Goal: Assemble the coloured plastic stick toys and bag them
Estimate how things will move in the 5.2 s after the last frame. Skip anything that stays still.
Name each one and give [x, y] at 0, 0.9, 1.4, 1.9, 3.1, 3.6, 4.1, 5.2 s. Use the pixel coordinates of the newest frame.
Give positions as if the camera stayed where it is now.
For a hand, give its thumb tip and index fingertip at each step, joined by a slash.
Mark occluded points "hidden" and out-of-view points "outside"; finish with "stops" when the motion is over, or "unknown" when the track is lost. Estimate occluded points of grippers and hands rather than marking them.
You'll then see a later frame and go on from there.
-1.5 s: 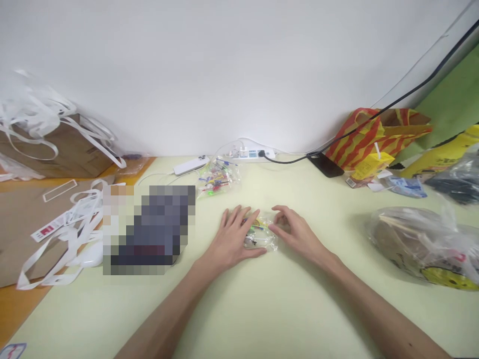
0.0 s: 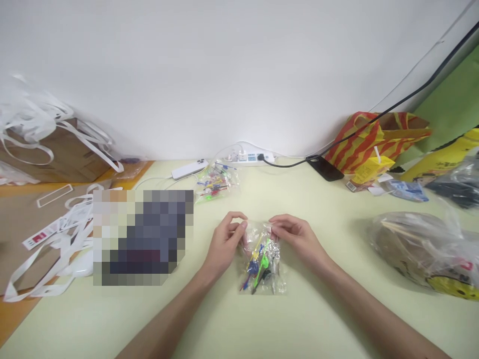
clear plastic bag: [263, 258] [264, 265] [265, 266] [260, 255] [247, 234] [244, 228] [238, 204] [247, 219]
green plastic stick toy: [264, 263] [264, 267] [265, 270] [260, 257] [242, 240] hidden hidden [239, 221]
bunch of coloured stick toys: [259, 268] [259, 272] [261, 274] [256, 264] [241, 244] [240, 241] [231, 204] [238, 222]
left hand: [248, 224]/[247, 223] [255, 232]/[241, 233] [256, 233]/[255, 239] [246, 223]/[246, 229] [244, 224]/[238, 207] [248, 246]/[241, 240] [231, 223]/[236, 206] [246, 233]/[242, 209]
right hand: [272, 228]/[269, 227] [269, 234]/[271, 229] [270, 230]/[272, 242] [274, 224]/[274, 234] [261, 263]/[252, 253] [266, 249]/[255, 249] [266, 248]/[257, 251] [277, 234]/[269, 235]

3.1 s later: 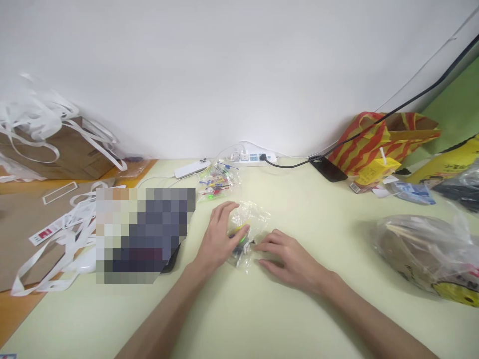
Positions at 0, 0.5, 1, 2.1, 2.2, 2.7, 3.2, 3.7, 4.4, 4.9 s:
clear plastic bag: [248, 234] [245, 228] [239, 204] [248, 219] [249, 220] [257, 225] [258, 229] [262, 228] [265, 234] [237, 209]
green plastic stick toy: [243, 240] hidden hidden [240, 221] [241, 221] [250, 226] [252, 228] [263, 226] [284, 239] [294, 242]
bunch of coloured stick toys: [242, 244] [241, 240] [232, 204] [238, 222] [239, 224] [246, 228] [247, 231] [255, 228] [275, 235] [292, 243]
left hand: [245, 225]/[240, 207] [249, 246]/[242, 240] [232, 223]/[237, 206] [247, 233]/[243, 209] [246, 235]/[245, 211] [249, 240]/[251, 214] [249, 239]/[252, 212] [248, 246]/[256, 214] [242, 226]/[245, 219] [212, 209]/[208, 204]
right hand: [262, 264]/[253, 254] [267, 251]/[256, 250] [267, 249]/[258, 252] [279, 235]/[270, 236] [279, 233]/[271, 230] [281, 229]/[274, 226] [273, 234]/[273, 215] [289, 221]/[289, 214] [294, 216]/[292, 220] [291, 216]/[289, 222]

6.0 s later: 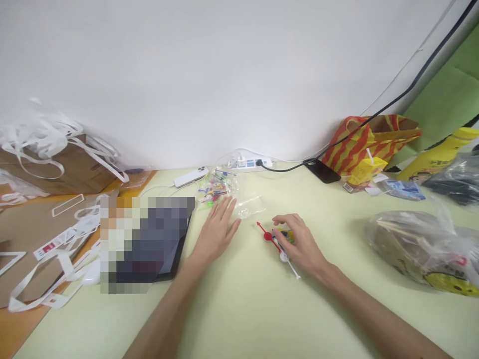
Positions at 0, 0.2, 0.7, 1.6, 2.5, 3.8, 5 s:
clear plastic bag: [245, 208] [250, 211] [236, 196] [247, 220] [245, 217] [241, 219] [243, 216]
left hand: [239, 222]/[238, 202] [242, 229]/[244, 212] [226, 214]/[231, 206] [238, 235]/[246, 208] [238, 219]/[237, 226] [233, 218]/[232, 224] [228, 216]/[235, 223]
right hand: [276, 231]/[273, 226] [276, 231]/[273, 224] [272, 237]/[268, 235] [265, 257]/[259, 262] [264, 245]/[264, 254] [265, 249]/[262, 253] [266, 245]/[266, 247]

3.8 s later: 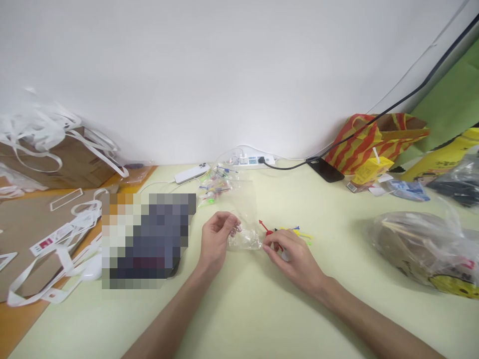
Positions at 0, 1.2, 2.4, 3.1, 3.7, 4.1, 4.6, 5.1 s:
clear plastic bag: [243, 216] [246, 213] [276, 202] [277, 203] [277, 203] [276, 203] stops
left hand: [235, 216]/[234, 221] [230, 213]/[237, 220] [254, 231]/[247, 228] [251, 229]/[249, 226] [246, 225]/[245, 224] [244, 219]/[243, 220] [244, 220]/[246, 223] [239, 217]/[241, 222]
right hand: [268, 247]/[265, 251] [269, 243]/[269, 245] [284, 227]/[284, 234] [279, 232]/[280, 238] stops

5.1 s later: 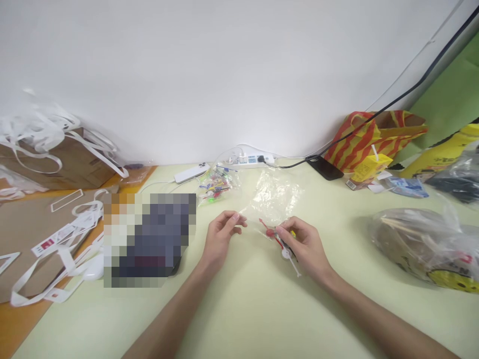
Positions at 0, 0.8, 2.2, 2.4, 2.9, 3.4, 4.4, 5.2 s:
clear plastic bag: [272, 201] [257, 213] [240, 211] [225, 211] [214, 225] stops
bunch of coloured stick toys: [287, 244] [287, 244] [287, 244] [287, 244] [285, 242] [299, 235] [316, 233] [316, 233]
left hand: [239, 215]/[241, 220] [244, 221]/[243, 216] [224, 208]/[224, 211] [209, 207]/[209, 205] [252, 233]/[256, 217] [249, 232]/[252, 216] [269, 242]/[263, 225] [268, 244]/[269, 248]
right hand: [277, 228]/[279, 237] [271, 243]/[279, 251] [278, 234]/[287, 252] [302, 209]/[304, 222] [277, 254]/[269, 223] [296, 224]/[295, 230] [278, 235]/[281, 246] [275, 244]/[274, 252]

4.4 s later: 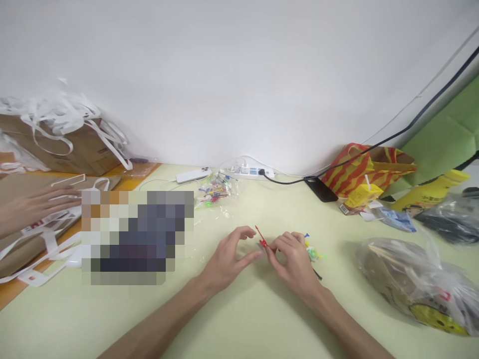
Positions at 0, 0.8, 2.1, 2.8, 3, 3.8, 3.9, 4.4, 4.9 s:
red plastic arrow stick toy: [263, 242] [257, 248] [260, 247] [257, 248] [252, 245] [259, 249] [260, 252] [261, 256] [258, 249]
left hand: [259, 252]/[255, 235] [258, 254]/[259, 258] [262, 256]/[263, 252] [258, 255]/[258, 254] [252, 253]/[254, 253] [255, 257]/[259, 251] [256, 258]/[260, 254] [256, 258]/[265, 256] [255, 252]/[258, 248]
right hand: [269, 247]/[270, 258] [264, 255]/[263, 263] [268, 254]/[269, 266] [263, 256]/[267, 266] [261, 259]/[260, 251] [258, 255]/[258, 251] [260, 251]/[259, 257] [262, 250]/[265, 260] [260, 250]/[255, 257]

